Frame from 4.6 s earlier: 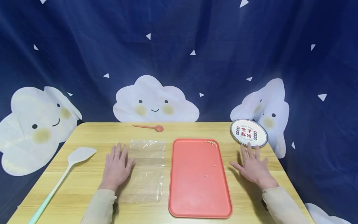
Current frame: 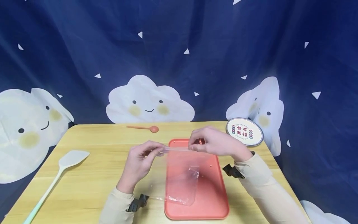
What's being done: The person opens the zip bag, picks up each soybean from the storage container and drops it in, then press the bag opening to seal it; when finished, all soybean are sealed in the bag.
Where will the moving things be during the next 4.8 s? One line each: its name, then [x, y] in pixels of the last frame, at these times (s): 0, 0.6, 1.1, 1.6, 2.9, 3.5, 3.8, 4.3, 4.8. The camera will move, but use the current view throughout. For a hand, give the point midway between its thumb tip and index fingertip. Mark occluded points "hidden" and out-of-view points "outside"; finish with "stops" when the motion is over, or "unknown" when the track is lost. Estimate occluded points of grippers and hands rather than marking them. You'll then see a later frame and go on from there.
clear plastic zip bag: [175, 175] [177, 176] [181, 177] [182, 174] [181, 163] [175, 167] [175, 167] [174, 167] [151, 160]
left hand: [162, 149] [169, 147] [182, 153] [180, 153] [183, 173] [158, 149] [155, 154] [149, 151] [122, 142]
right hand: [190, 149] [187, 152] [185, 151] [186, 143] [187, 136] [182, 142] [180, 143] [178, 143] [198, 146]

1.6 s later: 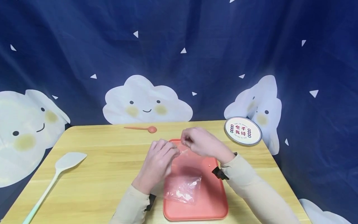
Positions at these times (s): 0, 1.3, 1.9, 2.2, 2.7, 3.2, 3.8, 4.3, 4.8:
clear plastic zip bag: [180, 175] [179, 164] [173, 168] [173, 168] [172, 168] [149, 162] [132, 162] [135, 169] [136, 168]
soybean: [209, 165] [209, 165] [209, 165] [209, 165] [209, 165] [209, 165] hidden hidden [199, 158]
left hand: [177, 154] [181, 174] [155, 150] [152, 155] [147, 152] [119, 143] [102, 148] [111, 159] [114, 161]
right hand: [184, 143] [184, 137] [179, 142] [178, 144] [176, 144] [196, 146] [207, 165] [209, 165] [198, 159]

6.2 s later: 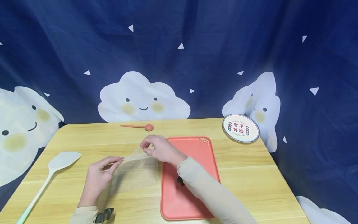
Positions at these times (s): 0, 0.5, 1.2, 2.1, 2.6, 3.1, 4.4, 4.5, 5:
soybean: hidden hidden hidden [191, 166] [158, 145] [139, 144] hidden hidden hidden
right hand: [141, 150] [161, 146] [195, 171] [192, 168] [157, 147] [138, 146] [184, 138] [185, 139] [186, 141]

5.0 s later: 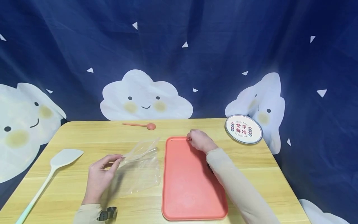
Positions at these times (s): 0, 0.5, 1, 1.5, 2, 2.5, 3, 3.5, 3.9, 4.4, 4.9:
soybean: [189, 139] [187, 139] [166, 137] [139, 145] hidden hidden hidden hidden hidden hidden hidden
soybean: hidden hidden hidden [199, 139] [199, 139] hidden hidden hidden hidden [186, 137] [159, 140]
right hand: [188, 141] [186, 141] [165, 138] [138, 146] [142, 144] [178, 134] [198, 139] [198, 140] [199, 141] [185, 138] [158, 141]

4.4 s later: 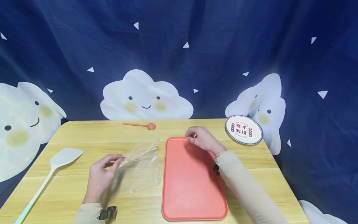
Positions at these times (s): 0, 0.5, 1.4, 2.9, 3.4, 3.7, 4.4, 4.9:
soybean: [186, 137] [159, 140] [145, 145] hidden hidden hidden hidden hidden
soybean: hidden hidden hidden hidden [203, 139] [199, 138] [158, 139] [140, 146]
right hand: [186, 138] [158, 141] [144, 146] [205, 142] [202, 142] [198, 139] [158, 140] [138, 148]

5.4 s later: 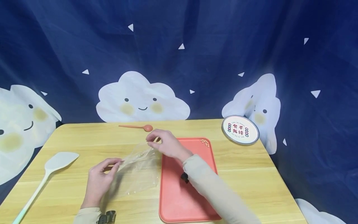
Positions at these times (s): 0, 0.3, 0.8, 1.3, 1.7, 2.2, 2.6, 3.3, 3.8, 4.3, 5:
soybean: hidden hidden hidden hidden hidden [203, 142] [196, 139] [156, 142] [136, 151] hidden hidden
right hand: [146, 143] [169, 136] [195, 138] [204, 145] [205, 145] [204, 145] [195, 140] [155, 143] [135, 152] [146, 146] [194, 138]

